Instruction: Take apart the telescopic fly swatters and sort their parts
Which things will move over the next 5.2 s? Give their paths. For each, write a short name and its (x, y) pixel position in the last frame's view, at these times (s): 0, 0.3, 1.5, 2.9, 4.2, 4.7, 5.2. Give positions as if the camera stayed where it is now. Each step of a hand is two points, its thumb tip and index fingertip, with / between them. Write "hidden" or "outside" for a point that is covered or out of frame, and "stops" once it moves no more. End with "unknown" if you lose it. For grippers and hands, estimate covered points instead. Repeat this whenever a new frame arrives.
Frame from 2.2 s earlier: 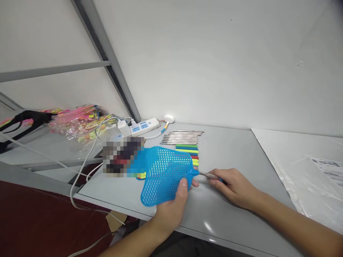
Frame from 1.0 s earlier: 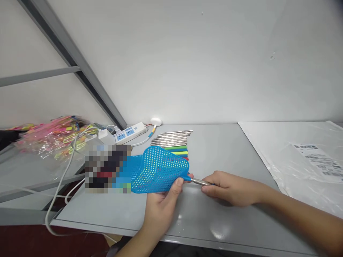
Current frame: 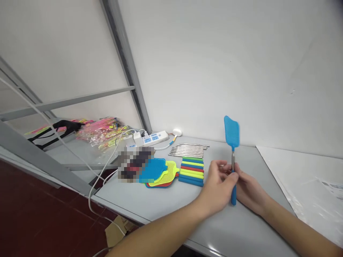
blue telescopic fly swatter: (233, 156) (236, 149) (236, 165) (230, 174) (239, 160) (237, 166) (240, 167)
left hand: (237, 173)/(228, 164) (249, 170)/(235, 157) (232, 182)/(230, 192) (224, 172)/(235, 186) (227, 173)/(228, 186) (227, 174)/(231, 188) (231, 173)/(228, 187)
right hand: (234, 164)/(226, 171) (237, 159)/(232, 163) (239, 155)/(230, 163) (228, 172)/(229, 176) (236, 160)/(234, 168) (234, 161)/(236, 171) (232, 163)/(242, 177)

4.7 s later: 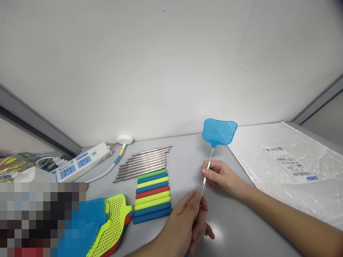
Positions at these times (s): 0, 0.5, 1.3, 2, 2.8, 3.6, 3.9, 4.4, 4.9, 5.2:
blue telescopic fly swatter: (206, 175) (210, 175) (235, 159) (234, 158) (247, 155) (239, 159) (240, 160) hidden hidden hidden
left hand: (198, 192)/(206, 211) (203, 191)/(203, 213) (206, 197)/(207, 221) (205, 199)/(208, 226) (210, 200)/(210, 226) unknown
right hand: (202, 171)/(206, 181) (201, 172)/(214, 186) (239, 128)/(248, 142) unknown

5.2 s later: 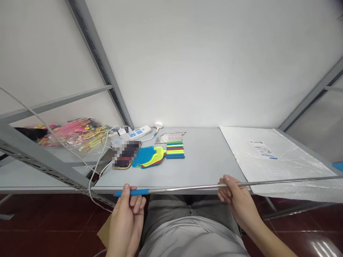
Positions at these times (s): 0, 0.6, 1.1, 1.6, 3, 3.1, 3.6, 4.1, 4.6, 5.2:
blue telescopic fly swatter: (238, 185) (257, 189) (259, 199) (249, 186) (229, 182) (235, 187) (224, 195) (206, 184) (220, 188) (227, 179)
left hand: (129, 183)/(134, 187) (153, 192)/(160, 195) (151, 190)/(159, 194) (138, 186)/(147, 189) (126, 184)/(128, 191) (134, 183)/(139, 190) (126, 184)/(132, 191) (116, 185)/(121, 191) (168, 184)/(179, 188) (192, 191)/(191, 190)
right hand: (226, 176)/(232, 194) (219, 183)/(224, 201) (208, 190)/(214, 209) (223, 183)/(224, 199) (237, 177)/(238, 189) (231, 182)/(234, 198) (226, 189)/(225, 204) (258, 172)/(235, 163) (228, 180)/(211, 168) (222, 174)/(211, 174)

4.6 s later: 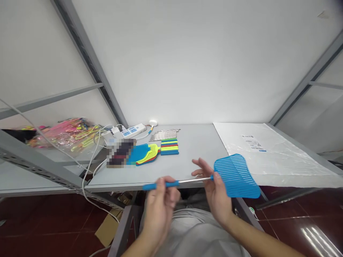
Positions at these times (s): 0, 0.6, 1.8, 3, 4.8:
blue telescopic fly swatter: (209, 178) (215, 172) (204, 141) stops
blue handle grip: (170, 153) (170, 153) (170, 153) (170, 153) (174, 164)
left hand: (159, 177)/(170, 181) (183, 183)/(183, 183) (207, 142)/(209, 151) (170, 159)/(175, 161) (170, 166)/(171, 165)
right hand: (216, 171)/(201, 161) (212, 166)/(202, 167) (204, 159)/(205, 146) (189, 149)/(186, 144) (230, 125)/(218, 138)

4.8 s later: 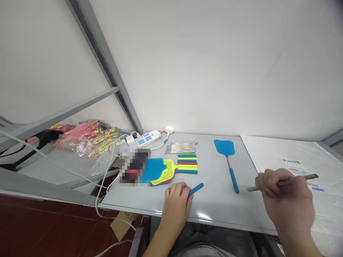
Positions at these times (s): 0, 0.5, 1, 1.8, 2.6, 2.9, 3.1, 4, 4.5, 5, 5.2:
blue handle grip: (194, 190) (208, 185) (217, 184) hidden (203, 176) (206, 178) (205, 177) (142, 206) (141, 205) (144, 201) (164, 193)
telescopic metal rod: (283, 183) (275, 182) (253, 165) (232, 165) (226, 168) (226, 170) (225, 169) (134, 188) (132, 187) (135, 185) (166, 175)
blue mesh swatter head: (152, 170) (152, 170) (152, 170) (152, 170) (152, 170) (152, 170) (152, 170) (152, 170) (152, 172) (157, 164) (179, 152)
left hand: (189, 194)/(191, 191) (216, 184)/(210, 187) (220, 185)/(221, 186) (217, 183)/(220, 188) (181, 158)/(200, 165) (185, 160)/(203, 170) (184, 159)/(202, 168) (137, 191)/(147, 199) (135, 188)/(145, 195) (140, 186)/(150, 192) (167, 178)/(175, 186)
right hand: (303, 175)/(276, 189) (318, 177)/(285, 194) (274, 154)/(261, 176) (243, 156)/(237, 179) (227, 157)/(217, 166) (222, 159)/(213, 168) (218, 159)/(209, 168) (151, 170)/(158, 157) (154, 168)/(160, 161) (158, 162)/(164, 164) (185, 149)/(187, 153)

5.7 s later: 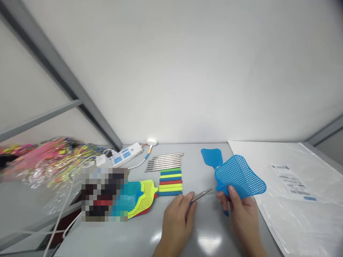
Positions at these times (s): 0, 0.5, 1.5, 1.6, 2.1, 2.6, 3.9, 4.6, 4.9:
blue handle grip: (189, 203) hidden hidden hidden hidden hidden (156, 216) (161, 218) (154, 219)
telescopic metal rod: (197, 197) (199, 196) (200, 200) (200, 202) (201, 203) (199, 199) (212, 200) (217, 200) (215, 204)
blue mesh swatter head: (240, 177) (236, 179) (236, 180) (236, 181) (236, 175) (231, 174) (281, 184) (298, 182) (292, 187)
left hand: (194, 206)/(196, 194) (193, 205)/(195, 193) (194, 208)/(196, 196) (194, 211)/(197, 197) (196, 213)/(200, 204) (195, 208)/(198, 203) (185, 208)/(184, 212) (192, 212)/(195, 202) (194, 210)/(192, 213)
right hand: (227, 186)/(222, 194) (227, 187)/(221, 204) (229, 191)/(232, 209) (227, 191)/(230, 209) (222, 182)/(223, 190) (217, 182)/(217, 189) (245, 179)/(255, 194) (220, 191)/(225, 214) (219, 194)/(225, 218)

